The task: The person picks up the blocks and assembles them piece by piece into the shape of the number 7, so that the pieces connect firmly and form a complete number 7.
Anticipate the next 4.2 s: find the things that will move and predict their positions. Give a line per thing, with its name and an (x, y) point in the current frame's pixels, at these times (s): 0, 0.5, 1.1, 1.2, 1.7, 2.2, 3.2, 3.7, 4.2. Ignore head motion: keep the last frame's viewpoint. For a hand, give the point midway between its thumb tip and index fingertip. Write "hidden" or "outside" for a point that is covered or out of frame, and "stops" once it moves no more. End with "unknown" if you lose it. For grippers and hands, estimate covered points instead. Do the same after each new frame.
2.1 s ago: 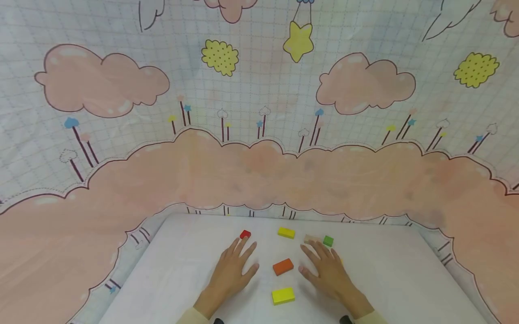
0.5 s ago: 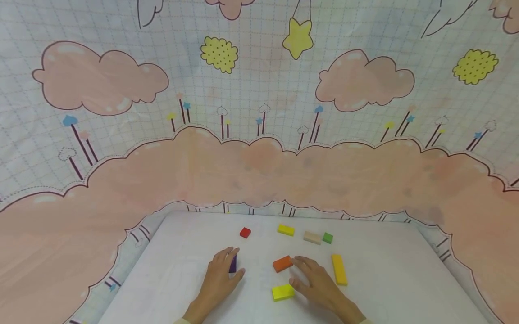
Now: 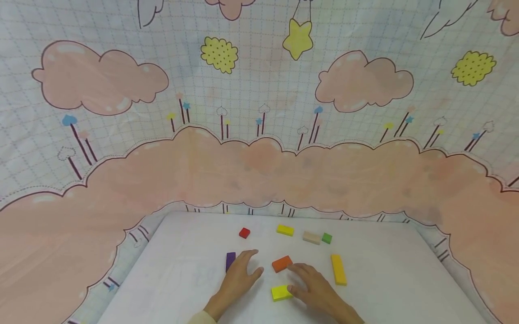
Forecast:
orange rectangular block: (282, 264) (282, 264) (282, 264) (282, 263) (283, 263) (283, 263) (280, 266) (276, 269) (272, 272)
wide yellow rectangular block: (282, 293) (282, 293) (282, 291) (282, 292) (282, 292) (282, 292) (291, 286) (298, 278) (299, 267)
left hand: (256, 259) (267, 262) (272, 264) (271, 264) (273, 264) (273, 265) (272, 268) (268, 273) (264, 277)
right hand: (281, 278) (281, 282) (278, 288) (278, 289) (278, 291) (277, 292) (287, 286) (294, 276) (295, 267)

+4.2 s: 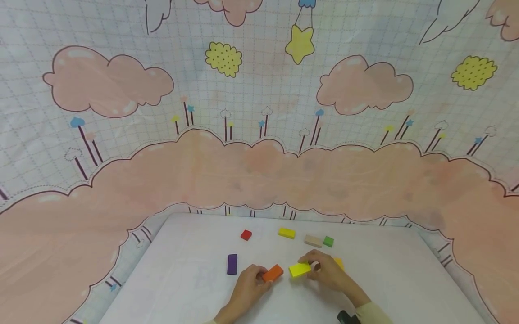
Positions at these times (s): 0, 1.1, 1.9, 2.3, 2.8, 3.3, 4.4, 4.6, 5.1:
orange rectangular block: (272, 274) (273, 277) (276, 280) (276, 280) (276, 281) (276, 282) (278, 282) stops
wide yellow rectangular block: (300, 269) (293, 265) (290, 267) stops
left hand: (265, 279) (267, 282) (269, 285) (269, 284) (269, 283) (266, 284) (269, 286) stops
right hand: (296, 269) (288, 262) (285, 265) (284, 266) (288, 261) (291, 264) (287, 264) stops

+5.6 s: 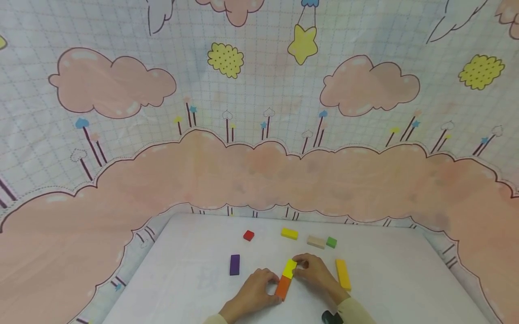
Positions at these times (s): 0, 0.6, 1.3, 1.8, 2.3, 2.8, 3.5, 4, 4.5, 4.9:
left hand: (275, 291) (276, 289) (280, 278) stops
right hand: (288, 265) (288, 266) (288, 266) (288, 266) (287, 268) (287, 268) (301, 245) (309, 240) (312, 238) (315, 238)

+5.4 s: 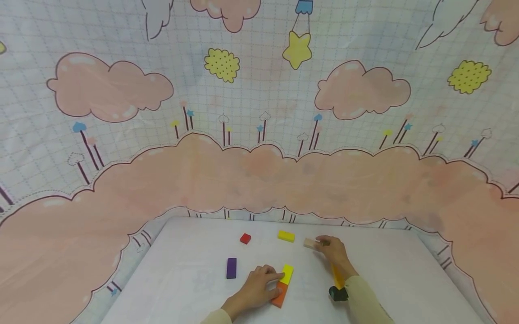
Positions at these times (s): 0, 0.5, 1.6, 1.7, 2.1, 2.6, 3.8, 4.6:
natural wood rectangular block: (312, 244) (312, 243) (312, 243) (313, 244) (317, 241) (319, 241) (312, 252) (307, 255)
right hand: (310, 242) (311, 243) (311, 245) (311, 244) (315, 243) (316, 243) (309, 253) (304, 255)

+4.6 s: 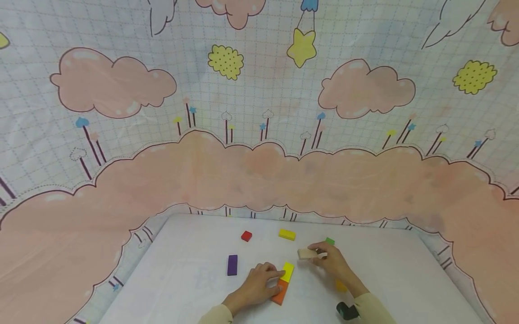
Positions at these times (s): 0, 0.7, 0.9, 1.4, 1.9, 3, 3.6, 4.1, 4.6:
natural wood rectangular block: (307, 254) (303, 253) (302, 254) (300, 256) (300, 257) stops
right hand: (305, 253) (299, 253) (298, 253) (296, 255) (296, 256) (294, 257) (299, 254) (297, 256) (294, 255)

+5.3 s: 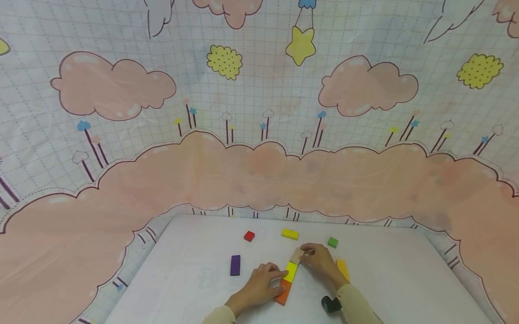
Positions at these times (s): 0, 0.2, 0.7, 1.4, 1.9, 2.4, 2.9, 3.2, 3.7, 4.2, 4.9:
orange rectangular block: (284, 292) (284, 292) (283, 292) (285, 294) (285, 297) (285, 302) (286, 305) (285, 305) (286, 305) (286, 305) hidden
wide yellow rectangular block: (290, 272) (290, 272) (291, 272) (291, 273) (290, 275) (291, 280) (291, 283) (291, 283) (292, 283) (291, 283) hidden

